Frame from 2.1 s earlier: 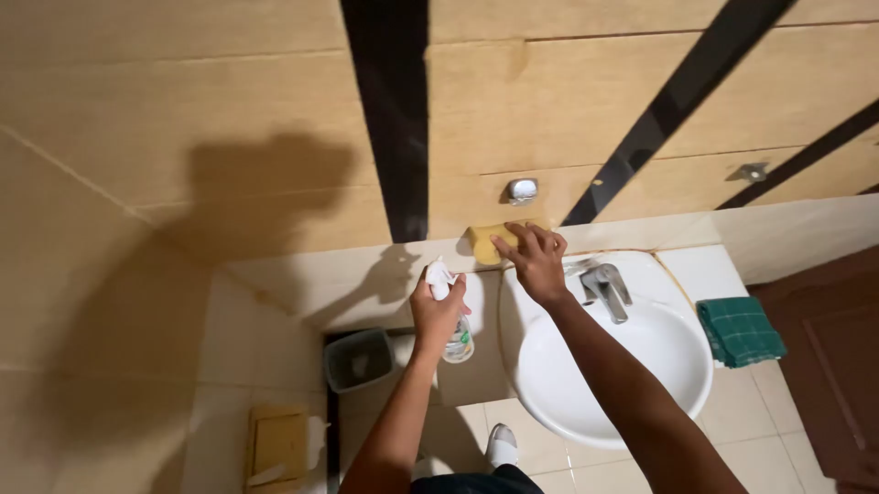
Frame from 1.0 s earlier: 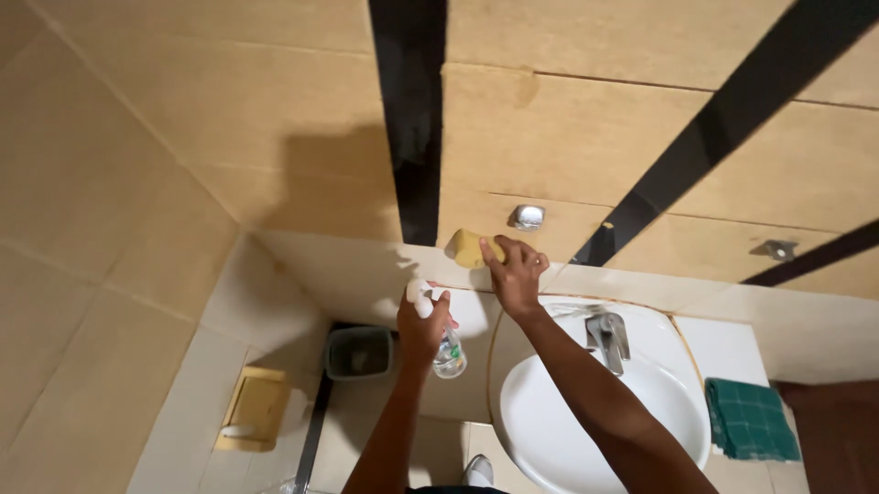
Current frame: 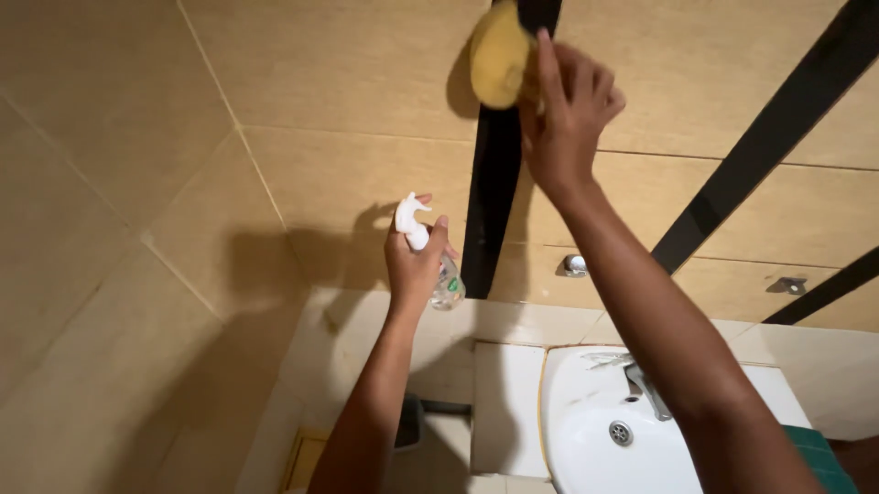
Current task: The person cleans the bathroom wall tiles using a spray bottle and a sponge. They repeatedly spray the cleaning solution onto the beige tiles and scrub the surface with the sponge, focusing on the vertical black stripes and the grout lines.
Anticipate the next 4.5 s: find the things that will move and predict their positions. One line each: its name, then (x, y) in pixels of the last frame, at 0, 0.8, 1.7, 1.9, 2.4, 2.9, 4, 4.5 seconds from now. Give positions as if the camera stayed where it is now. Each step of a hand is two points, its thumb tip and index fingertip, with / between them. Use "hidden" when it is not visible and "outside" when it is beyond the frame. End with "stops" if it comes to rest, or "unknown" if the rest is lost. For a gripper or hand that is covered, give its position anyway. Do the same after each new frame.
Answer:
clear spray bottle with white trigger: (433, 261) (402, 243) (377, 222) (362, 227) (359, 220) (335, 243) (307, 269) (292, 278)
yellow sponge: (511, 62) (445, 108) (464, 32) outside (413, 212) (378, 98) (349, 170) (287, 131)
left hand: (445, 220)/(432, 199) (412, 201)/(401, 191) (388, 172)/(376, 165) (374, 181)/(361, 170) (368, 170)/(363, 173) (338, 195)/(327, 186) (305, 222)/(292, 218) (291, 232)/(278, 223)
right hand: (529, 99)/(541, 38) (468, 136)/(452, 102) (480, 82)/(474, 17) (430, 31)/outside (428, 231)/(401, 212) (409, 118)/(383, 79) (384, 191)/(346, 161) (327, 153)/(289, 117)

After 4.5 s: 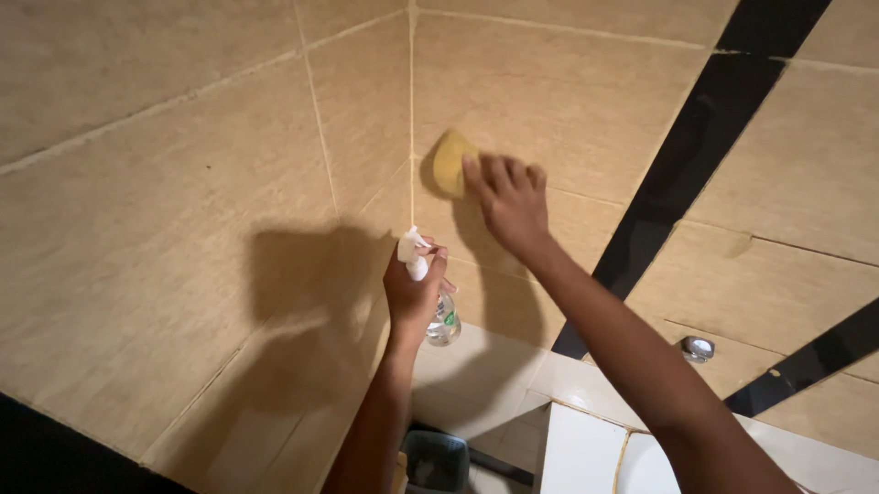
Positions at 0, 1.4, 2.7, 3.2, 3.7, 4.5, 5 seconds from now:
clear spray bottle with white trigger: (433, 294) (449, 319) (480, 351) (486, 351) (488, 356) (490, 373) (481, 374)
yellow sponge: (461, 166) (480, 276) (518, 306) (577, 229) (518, 297) (555, 238) (509, 321)
left hand: (443, 253)/(431, 243) (464, 282)/(452, 271) (498, 312)/(491, 311) (503, 313)/(493, 305) (506, 319)/(498, 311) (505, 335)/(496, 327) (499, 339)/(489, 330)
right hand: (488, 191)/(469, 155) (500, 293)/(481, 268) (539, 320)/(515, 298) (591, 248)/(584, 223) (538, 313)/(517, 288) (564, 262)/(561, 234) (526, 336)/(507, 313)

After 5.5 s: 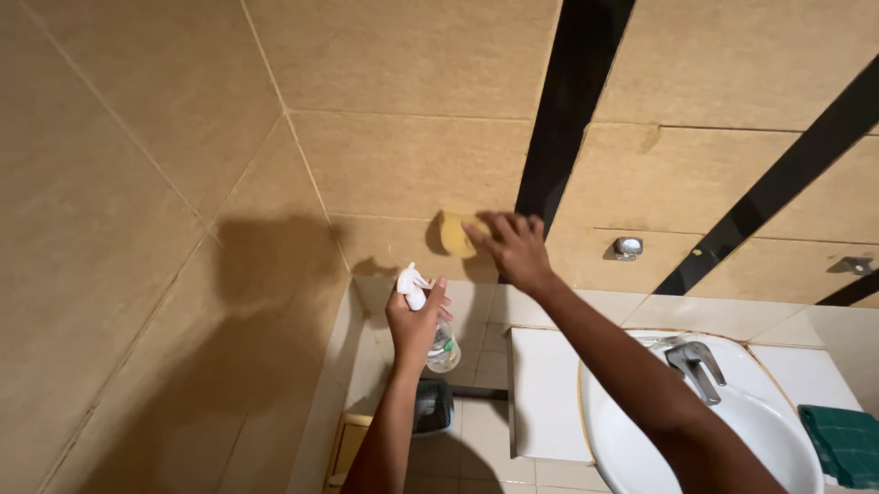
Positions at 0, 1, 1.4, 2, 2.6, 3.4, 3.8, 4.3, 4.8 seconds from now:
clear spray bottle with white trigger: (431, 324) (466, 267) (489, 256) (533, 215) (548, 217) (530, 290) (525, 312) (490, 312) (470, 328)
yellow sponge: (467, 235) (494, 241) (514, 129) (539, 156) (572, 88) (520, 201) (519, 251) (525, 167) (498, 255)
left hand: (442, 281)/(432, 284) (484, 227)/(473, 236) (501, 215)/(485, 206) (543, 167)/(524, 151) (560, 163)/(539, 154) (536, 245)/(516, 234) (535, 267)/(524, 261) (500, 273)/(486, 264) (485, 297)/(475, 285)
right hand: (498, 254)/(465, 224) (503, 257)/(484, 238) (551, 152)/(522, 117) (567, 175)/(550, 139) (612, 111)/(586, 74) (536, 220)/(522, 195) (528, 265)/(506, 245) (547, 186)/(530, 158) (520, 271)/(498, 252)

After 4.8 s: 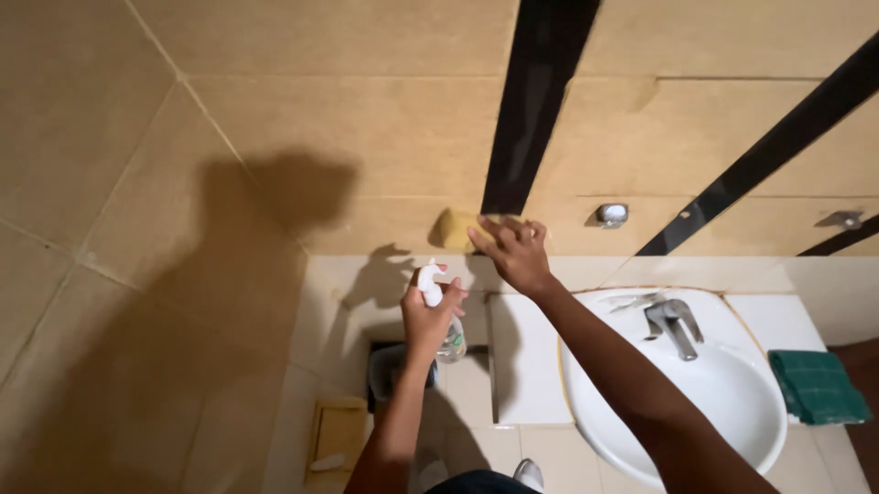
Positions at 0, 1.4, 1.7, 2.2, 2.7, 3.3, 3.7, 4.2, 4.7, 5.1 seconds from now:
clear spray bottle with white trigger: (444, 317) (398, 365) (402, 367) (401, 354) (383, 352) (366, 363) (357, 370) (414, 374) (524, 368) (583, 388)
yellow sponge: (471, 232) (459, 255) (454, 273) (450, 185) (374, 244) (333, 247) (334, 275) (466, 259) (568, 309) (628, 340)
left hand: (458, 282)/(447, 268) (412, 332)/(401, 319) (415, 334)/(404, 321) (410, 313)/(400, 314) (387, 318)/(374, 310) (367, 330)/(354, 322) (358, 338)/(344, 332) (419, 342)/(405, 332) (539, 338)/(524, 323) (602, 359)/(582, 341)
right hand: (495, 246)/(470, 229) (473, 263)/(457, 250) (475, 285)/(456, 266) (463, 212)/(460, 190) (404, 253)/(378, 241) (367, 259)/(334, 247) (365, 281)/(335, 270) (495, 264)/(467, 253) (577, 334)/(578, 301) (636, 368)/(645, 336)

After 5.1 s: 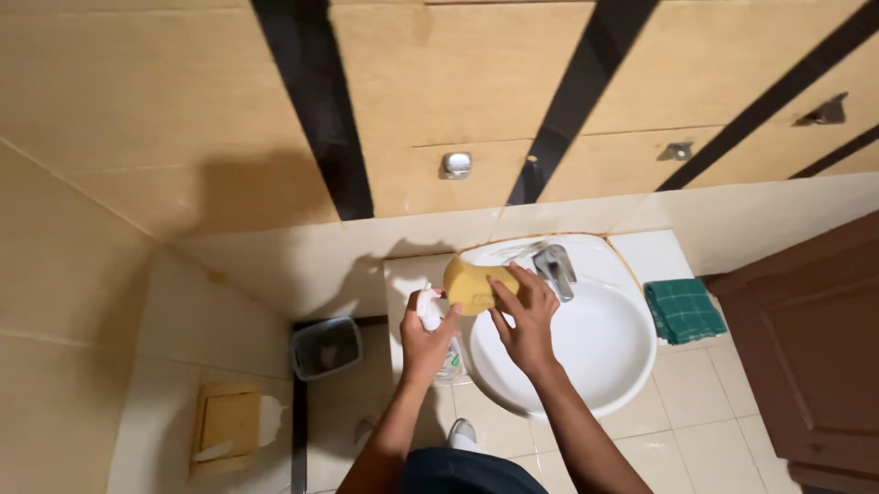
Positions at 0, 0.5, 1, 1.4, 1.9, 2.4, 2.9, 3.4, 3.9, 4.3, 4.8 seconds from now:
clear spray bottle with white trigger: (441, 338) (478, 340) (468, 335) (446, 325) (454, 323) (496, 316) (493, 330) (439, 341) (363, 348) (343, 360) (364, 341)
yellow sponge: (479, 285) (519, 286) (519, 284) (544, 270) (548, 192) (521, 193) (498, 215) (451, 220) (386, 229) (344, 231) (337, 121)
left hand: (457, 307)/(440, 292) (492, 308)/(476, 293) (488, 307)/(474, 291) (467, 292)/(459, 289) (466, 288)/(451, 277) (499, 284)/(481, 278) (492, 299)/(474, 294) (439, 313)/(423, 307) (369, 320)/(351, 310) (350, 328)/(336, 320) (371, 309)/(356, 296)
right hand: (490, 312)/(491, 280) (526, 315)/(528, 281) (525, 311)/(533, 276) (540, 299)/(557, 268) (549, 219)/(564, 188) (536, 201)/(529, 187) (516, 227)/(503, 212) (467, 230)/(455, 218) (401, 238)/(387, 225) (368, 241)/(345, 226) (366, 139)/(341, 111)

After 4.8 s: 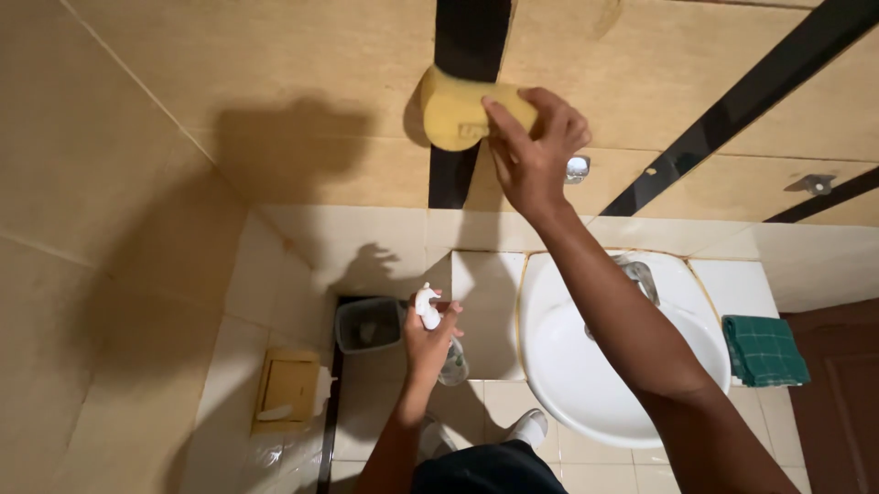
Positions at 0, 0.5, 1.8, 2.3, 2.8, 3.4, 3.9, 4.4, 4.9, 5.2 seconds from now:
clear spray bottle with white trigger: (444, 339) (429, 344) (431, 341) (468, 348) (513, 371) (521, 468) (464, 489) outside (139, 428) (80, 366)
yellow sponge: (474, 114) (451, 206) (453, 211) (513, 248) (532, 312) (508, 410) (419, 425) (275, 372) (169, 266) (163, 211)
left hand: (455, 308)/(440, 292) (440, 311)/(425, 298) (442, 306)/(428, 293) (478, 312)/(457, 295) (515, 339)/(484, 324) (502, 433)/(478, 437) (438, 461)/(408, 469) (241, 490)/(188, 492) (78, 377)/(42, 379) outside
right hand: (496, 136)/(485, 105) (475, 217)/(457, 202) (473, 223)/(461, 197) (522, 274)/(530, 239) (550, 324)/(552, 307) (534, 413)/(515, 392) (447, 418)/(417, 411) (319, 371)/(272, 350) (235, 283)/(185, 235) (224, 228)/(167, 176)

